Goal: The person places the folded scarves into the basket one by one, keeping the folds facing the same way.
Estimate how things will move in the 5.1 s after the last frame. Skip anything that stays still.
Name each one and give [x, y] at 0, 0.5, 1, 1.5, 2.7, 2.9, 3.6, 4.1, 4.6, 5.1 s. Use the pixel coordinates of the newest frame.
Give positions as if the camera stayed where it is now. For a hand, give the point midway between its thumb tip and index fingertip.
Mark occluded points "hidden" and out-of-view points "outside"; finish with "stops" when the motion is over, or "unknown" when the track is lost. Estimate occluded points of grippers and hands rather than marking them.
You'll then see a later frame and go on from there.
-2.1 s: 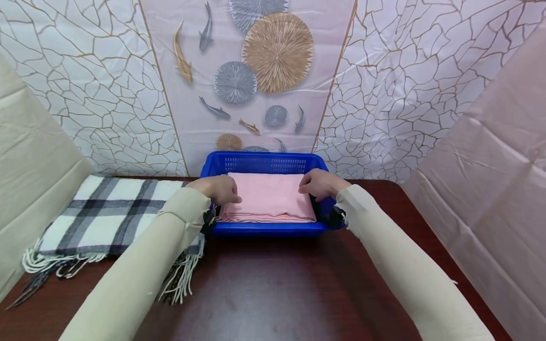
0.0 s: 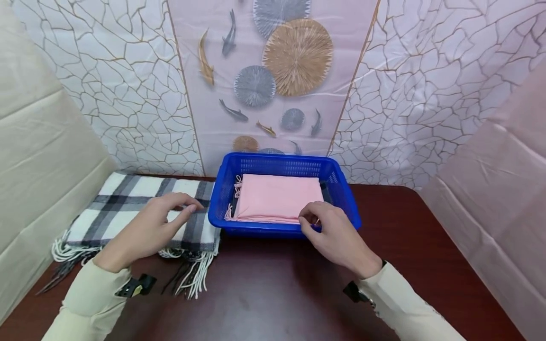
left hand: [207, 207] [174, 195] [152, 190] [130, 195] [107, 218] [107, 217] [108, 221] [100, 223] [101, 220] [93, 209]
right hand: [303, 220] [276, 235] [241, 254] [212, 251] [206, 227] [204, 228] [202, 227] [202, 229] [196, 226] [190, 226]

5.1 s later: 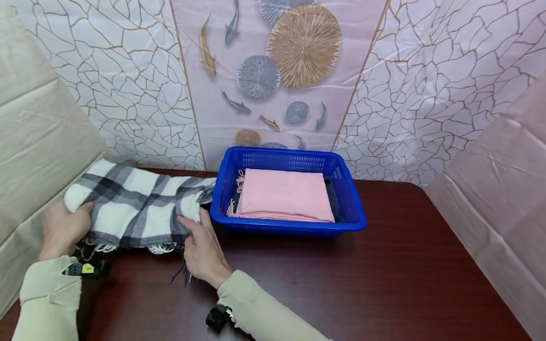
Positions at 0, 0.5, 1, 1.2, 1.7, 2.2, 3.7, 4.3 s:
black and white plaid scarf: [137, 207] [130, 201] [122, 200] [119, 198] [119, 192] [137, 185] [235, 169] [270, 168]
left hand: [91, 205] [78, 199] [60, 196] [54, 196] [51, 191] [72, 182] [181, 152] [220, 151]
right hand: [191, 223] [187, 220] [182, 218] [181, 217] [185, 212] [206, 204] [304, 178] [335, 174]

